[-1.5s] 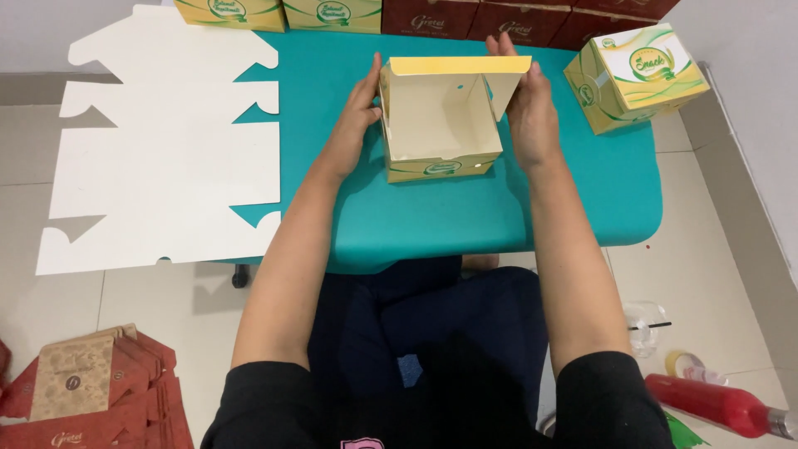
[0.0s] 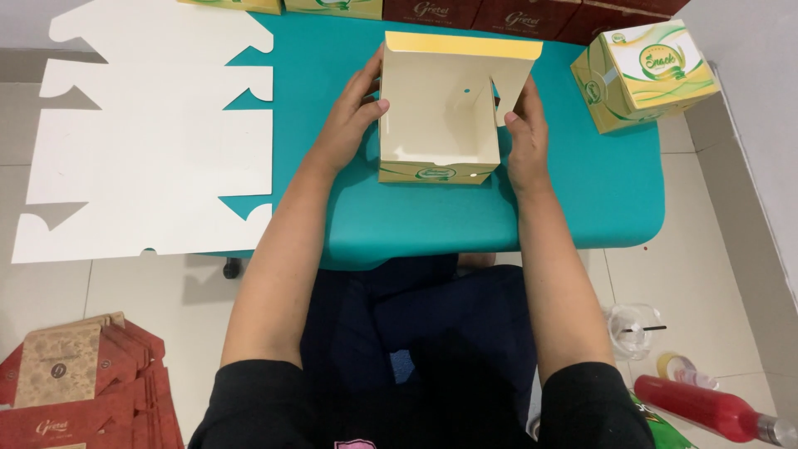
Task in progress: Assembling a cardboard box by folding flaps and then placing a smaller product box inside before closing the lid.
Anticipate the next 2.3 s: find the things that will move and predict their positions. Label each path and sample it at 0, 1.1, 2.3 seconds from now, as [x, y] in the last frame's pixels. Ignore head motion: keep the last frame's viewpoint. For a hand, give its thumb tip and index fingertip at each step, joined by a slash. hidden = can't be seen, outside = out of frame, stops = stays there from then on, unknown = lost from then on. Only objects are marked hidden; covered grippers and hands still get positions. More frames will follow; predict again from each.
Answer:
left hand: [388, 105]/[385, 47] [392, 107]/[387, 51] [416, 140]/[398, 80]
right hand: [508, 122]/[519, 70] [506, 119]/[521, 69] [480, 131]/[491, 88]

